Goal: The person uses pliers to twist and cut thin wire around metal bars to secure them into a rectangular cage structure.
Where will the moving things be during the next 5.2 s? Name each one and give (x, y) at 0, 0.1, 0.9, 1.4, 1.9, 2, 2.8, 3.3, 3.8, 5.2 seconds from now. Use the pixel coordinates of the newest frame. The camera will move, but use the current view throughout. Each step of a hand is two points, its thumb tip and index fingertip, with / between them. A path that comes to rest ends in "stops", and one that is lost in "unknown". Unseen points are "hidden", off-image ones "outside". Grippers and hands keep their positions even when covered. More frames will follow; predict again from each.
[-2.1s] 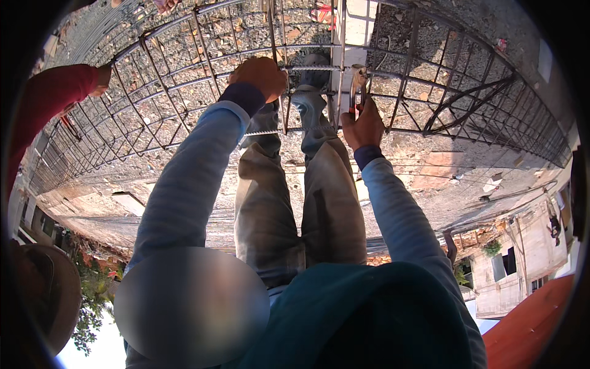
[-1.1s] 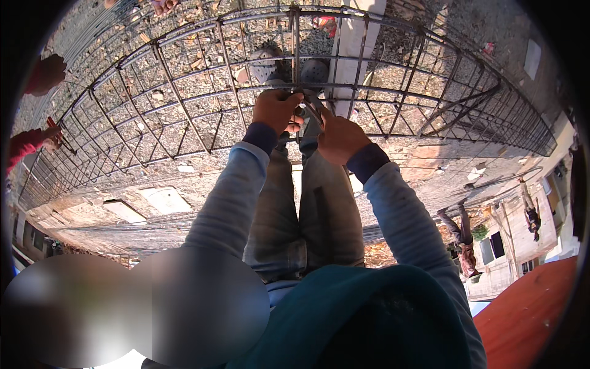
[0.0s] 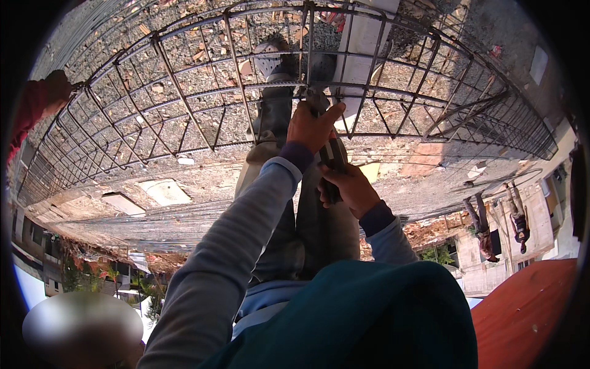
metal pliers with black and orange handles: (325, 138) (330, 137) (354, 105) (356, 90) (340, 133) (342, 131) (337, 120) (329, 126) (351, 131) (383, 115)
left hand: (342, 108)/(321, 115) (341, 102)/(326, 112) (331, 77)/(344, 89) (334, 75)/(343, 90) (314, 81)/(326, 92) (318, 80)/(327, 94) (324, 78)/(329, 86) (306, 77)/(316, 92) (321, 96)/(342, 90) (395, 163)/(400, 165)
right hand: (324, 168)/(319, 171) (327, 162)/(323, 164) (387, 125)/(385, 104) (388, 98)/(387, 93) (337, 162)/(339, 169) (348, 158)/(355, 152) (333, 152)/(348, 167) (330, 172)/(323, 166) (349, 167)/(347, 174) (396, 169)/(386, 163)

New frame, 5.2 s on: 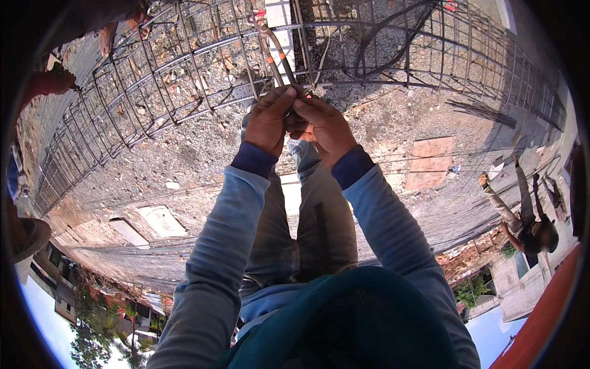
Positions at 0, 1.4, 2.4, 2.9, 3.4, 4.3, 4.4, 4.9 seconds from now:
bundle of thin dark tie wire: (389, 37) (425, 16) (426, 18) (424, 18) (422, 16) (420, 20) stops
left hand: (290, 92)/(301, 95) (344, 43)/(344, 50) (342, 51)/(337, 54) (344, 50)/(350, 53) (351, 34)/(346, 44) (348, 38)/(347, 47) (349, 42)/(346, 47) (347, 46)/(349, 45)
right hand: (299, 103)/(288, 103) (364, 29)/(367, 31) (365, 27)/(368, 32) (363, 27)/(366, 32) (361, 38)/(361, 32) (362, 38)/(361, 27) (360, 42)/(359, 32) (359, 32)/(357, 37)

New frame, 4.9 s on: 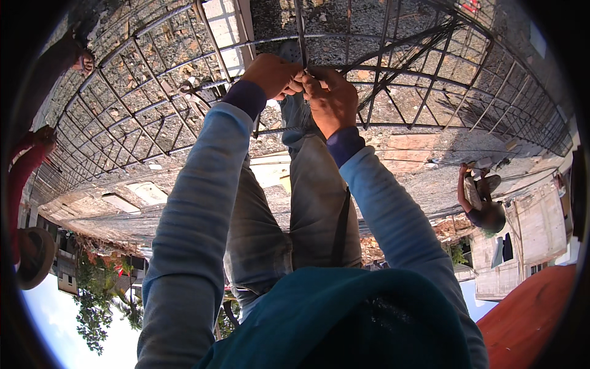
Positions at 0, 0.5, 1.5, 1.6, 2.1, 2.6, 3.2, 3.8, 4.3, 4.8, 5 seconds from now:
metal pliers with black and orange handles: (200, 98) (200, 98) (200, 98) (200, 98) (200, 98) (207, 114) (221, 141) (297, 119) (277, 115) (274, 119) (281, 129)
bundle of thin dark tie wire: (406, 50) (403, 52) (390, 55) (392, 57) (385, 59) stops
left hand: (295, 84)/(300, 78) (299, 76)/(297, 81) (291, 71)/(290, 73) (299, 72)/(295, 71) (331, 102)/(310, 95) (219, 114)/(217, 118) (217, 146)/(215, 154) (289, 90)/(274, 99) (272, 92)/(265, 98) (291, 100)/(265, 101) (307, 104)/(270, 92)
right hand: (306, 75)/(307, 75) (310, 72)/(307, 80) (296, 79)/(294, 79) (293, 80)/(291, 80) (294, 89)/(287, 78) (222, 143)/(229, 125) (247, 153)/(266, 138) (308, 130)/(296, 137) (284, 119)/(269, 127) (233, 154)/(234, 150) (261, 138)/(246, 139)

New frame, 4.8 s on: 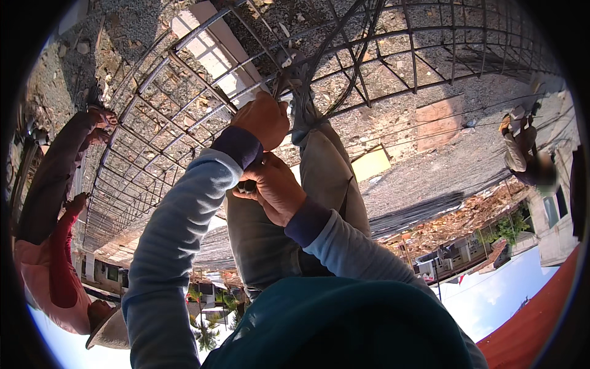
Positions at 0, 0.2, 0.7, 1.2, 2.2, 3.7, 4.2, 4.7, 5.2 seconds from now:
metal pliers with black and orange handles: (267, 125) (273, 131) (299, 129) (299, 139) (289, 128) (309, 130) (269, 165) (243, 221) (238, 326)
bundle of thin dark tie wire: (352, 32) (352, 32) (352, 32) (352, 32) (352, 32) (352, 32) (360, 26) (376, 29) (372, 230)
left hand: (284, 103)/(264, 112) (298, 103)/(264, 103) (310, 94)/(311, 108) (312, 94)/(309, 114) (311, 77)/(312, 89) (317, 93)/(315, 108) (273, 146)/(277, 145) (257, 203)/(256, 204) (251, 318)/(250, 307)
right hand: (239, 163)/(241, 160) (259, 144)/(247, 148) (298, 159)/(301, 161) (291, 167)/(292, 163) (296, 148)/(300, 159) (326, 161)/(325, 164) (306, 143)/(313, 131) (331, 107)/(340, 107) (342, 331)/(338, 320)

